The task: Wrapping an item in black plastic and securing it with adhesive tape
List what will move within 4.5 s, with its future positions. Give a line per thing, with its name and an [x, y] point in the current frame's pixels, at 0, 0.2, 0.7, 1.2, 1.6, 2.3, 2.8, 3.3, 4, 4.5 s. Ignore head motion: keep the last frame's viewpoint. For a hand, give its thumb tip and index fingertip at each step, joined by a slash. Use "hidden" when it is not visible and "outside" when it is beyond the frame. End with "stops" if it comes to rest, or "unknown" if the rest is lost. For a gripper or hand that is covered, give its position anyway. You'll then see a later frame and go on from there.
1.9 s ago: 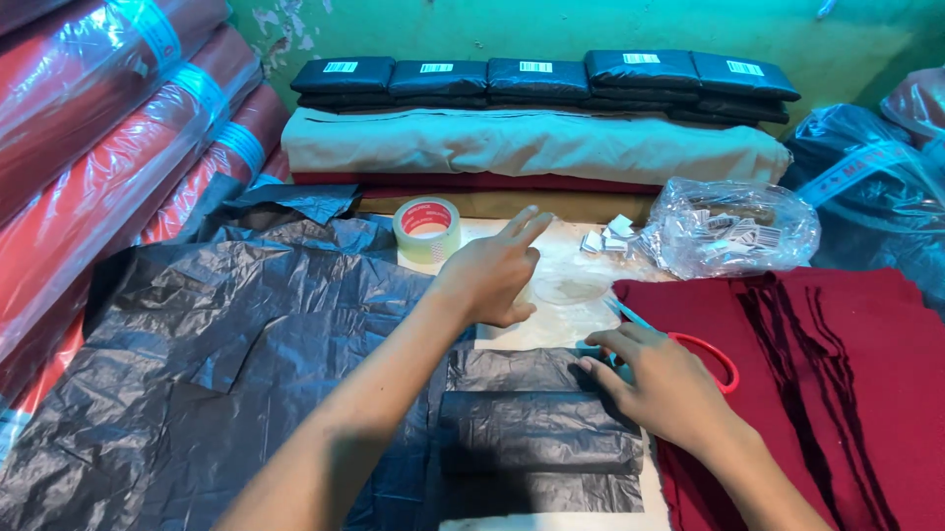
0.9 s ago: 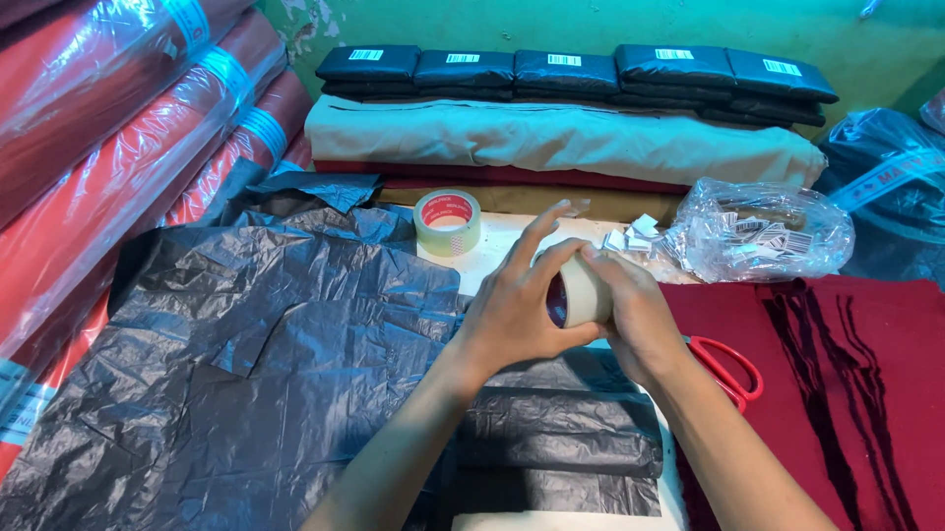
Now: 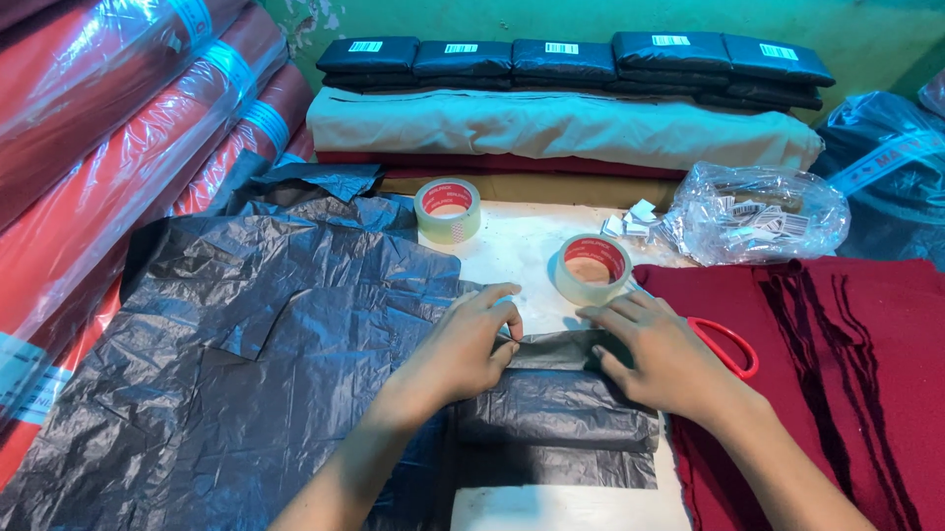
left hand: [514, 349]/[510, 339] [506, 361]/[518, 342] [521, 411]/[513, 405] [576, 446]/[597, 422] [573, 450]/[589, 433] [529, 456]/[549, 420] [519, 461]/[547, 413] [528, 461]/[552, 424] [531, 465]/[557, 422] [549, 461]/[575, 376]
right hand: [596, 353]/[587, 331] [613, 363]/[605, 356] [631, 411]/[610, 396] [642, 408]/[617, 402] [612, 385]/[605, 387] [580, 392]/[587, 400] [563, 394]/[567, 396] [566, 396]/[571, 393] [562, 408]/[555, 386] [591, 453]/[584, 399]

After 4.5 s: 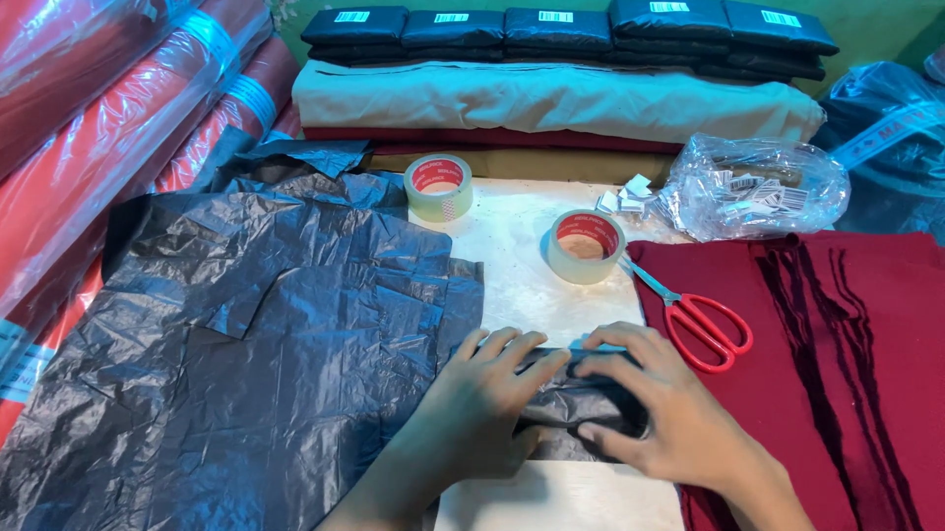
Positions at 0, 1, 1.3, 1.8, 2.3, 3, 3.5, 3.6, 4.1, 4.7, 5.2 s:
black plastic-wrapped package: [555, 398] [549, 383] [550, 385] [552, 392] [564, 360] [555, 384] [554, 398] [554, 391] [555, 411] [563, 444] [565, 445]
left hand: [541, 437]/[567, 353] [537, 410]/[561, 340] [555, 385]/[556, 322] [547, 394]/[527, 371] [576, 351]/[565, 338] [555, 367]/[556, 357] [545, 372]/[553, 352] [540, 369]/[543, 349] [518, 377]/[515, 352] [537, 410]/[543, 395] [540, 415]/[529, 425]
right hand: [582, 430]/[577, 376] [580, 396]/[577, 370] [582, 403]/[585, 387] [585, 406]/[583, 397] [607, 364]/[599, 351] [590, 377]/[575, 350] [599, 375]/[600, 320] [597, 379]/[592, 334] [596, 402]/[590, 380] [582, 419]/[580, 409] [593, 422]/[578, 416]

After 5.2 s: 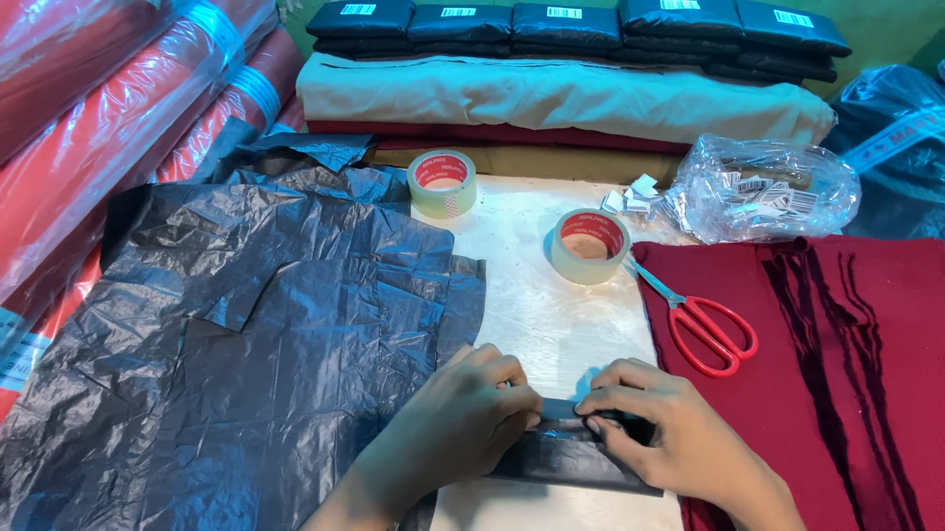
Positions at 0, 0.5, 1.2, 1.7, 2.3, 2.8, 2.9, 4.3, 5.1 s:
black plastic-wrapped package: [561, 445] [552, 444] [550, 439] [556, 412] [552, 415] [553, 414] [554, 414] [567, 418] [567, 418]
clear tape roll with red core: [591, 246] [591, 246] [591, 246] [591, 246] [573, 246] [539, 310] [550, 308] [577, 312] [571, 314]
left hand: [537, 414]/[525, 424] [521, 429]/[499, 422] [543, 462]/[570, 437] [552, 442]/[566, 414] [548, 454]/[560, 411] [553, 449]/[557, 407] [558, 430]/[559, 403] [578, 351]/[580, 289] [574, 354]/[576, 298]
right hand: [590, 423]/[575, 417] [593, 432]/[580, 431] [660, 417]/[663, 431] [612, 403]/[604, 408] [587, 283]/[576, 259] [567, 344]/[553, 342] [576, 341]/[564, 342] [586, 352]/[609, 313] [595, 352]/[606, 324]

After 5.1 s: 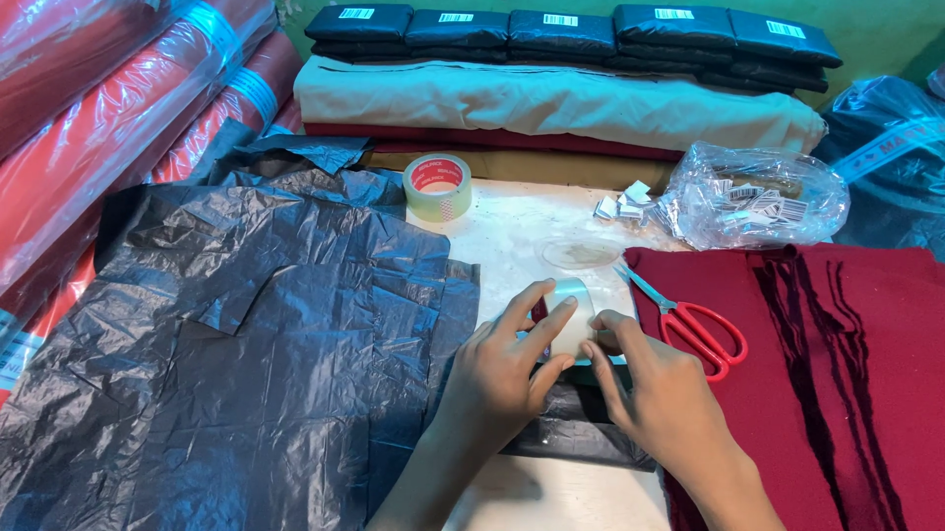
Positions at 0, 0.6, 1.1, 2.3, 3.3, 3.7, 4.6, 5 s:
clear tape roll with red core: [565, 320] [567, 318] [572, 318] [574, 314] [576, 315] [578, 320] [571, 301] [576, 299]
left hand: [568, 359]/[571, 304] [567, 355]/[572, 305] [572, 364]/[586, 311] [578, 360]/[584, 308] [576, 358]/[586, 301] [569, 358]/[590, 304] [572, 305]/[559, 259] [580, 309]/[570, 247]
right hand: [590, 356]/[600, 329] [599, 347]/[600, 322] [605, 340]/[623, 329] [636, 333]/[635, 331] [609, 347]/[616, 336] [599, 353]/[608, 347] [603, 277]/[615, 275] [611, 267]/[602, 253]

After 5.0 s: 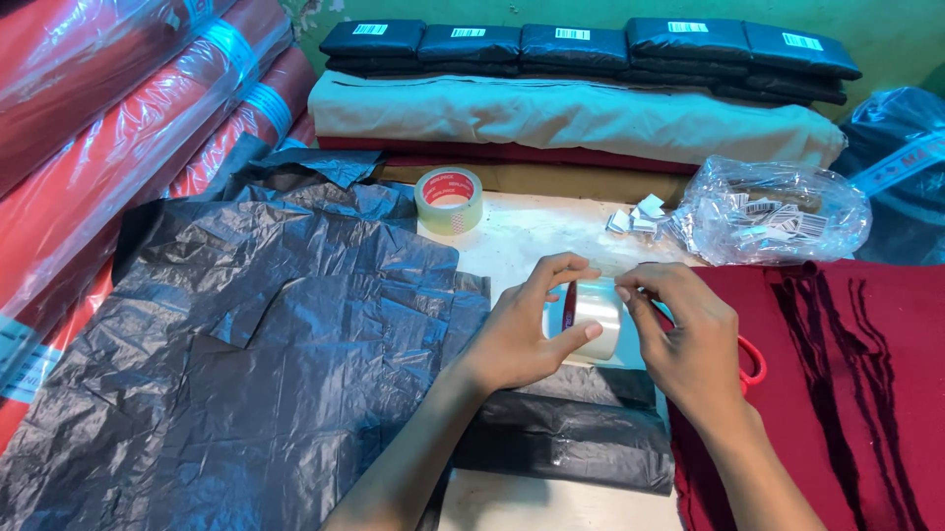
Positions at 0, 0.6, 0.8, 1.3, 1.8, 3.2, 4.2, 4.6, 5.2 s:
red-handled scissors: [747, 358] [747, 358] [747, 358] [747, 358] [747, 358] [718, 344] [699, 352] [706, 351] [717, 331]
left hand: [596, 329]/[586, 266] [591, 323]/[588, 269] [588, 319]/[583, 272] [609, 341]/[576, 305] [613, 334]/[620, 280] [601, 326]/[625, 280] [593, 334]/[623, 291] [596, 333]/[624, 272] [601, 334]/[603, 320]
right hand: [628, 287]/[618, 272] [625, 297]/[620, 292] [626, 298]/[620, 294] [636, 283]/[635, 275] [637, 287]/[645, 263] [694, 373]/[680, 315] [686, 382]/[669, 321] [693, 376]/[681, 322] [710, 349]/[722, 316]

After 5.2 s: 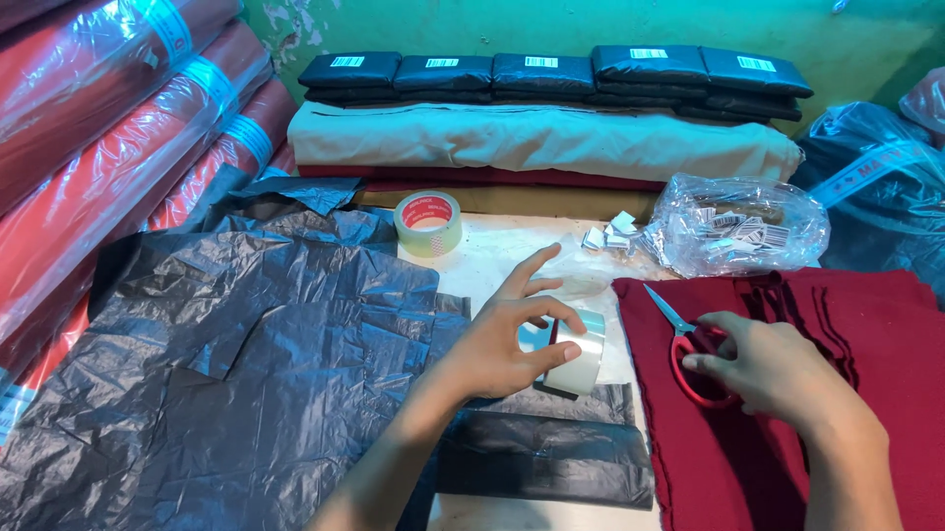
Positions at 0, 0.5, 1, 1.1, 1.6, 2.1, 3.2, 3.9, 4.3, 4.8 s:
black plastic-wrapped package: [543, 450] [543, 450] [543, 450] [547, 454] [546, 450] [546, 451] [551, 472] [549, 473] [545, 468] [543, 467]
clear tape roll with red core: [573, 351] [579, 354] [592, 305] stops
left hand: [576, 351]/[578, 337] [575, 359]/[579, 303] [526, 397]/[526, 366] [522, 393]/[519, 393] [521, 396]/[519, 393] [518, 402]/[522, 395] [528, 444]/[516, 447] [532, 468]/[548, 445] [522, 464]/[531, 445] [522, 480]/[532, 448]
right hand: [685, 362]/[696, 329] [613, 332]/[613, 374] [596, 346]/[589, 319] [583, 351]/[587, 323] [568, 405]/[559, 382] [573, 406]/[566, 392] [580, 454]/[564, 456] [566, 405]/[558, 400] [573, 410]/[584, 421] [563, 435]/[563, 445]

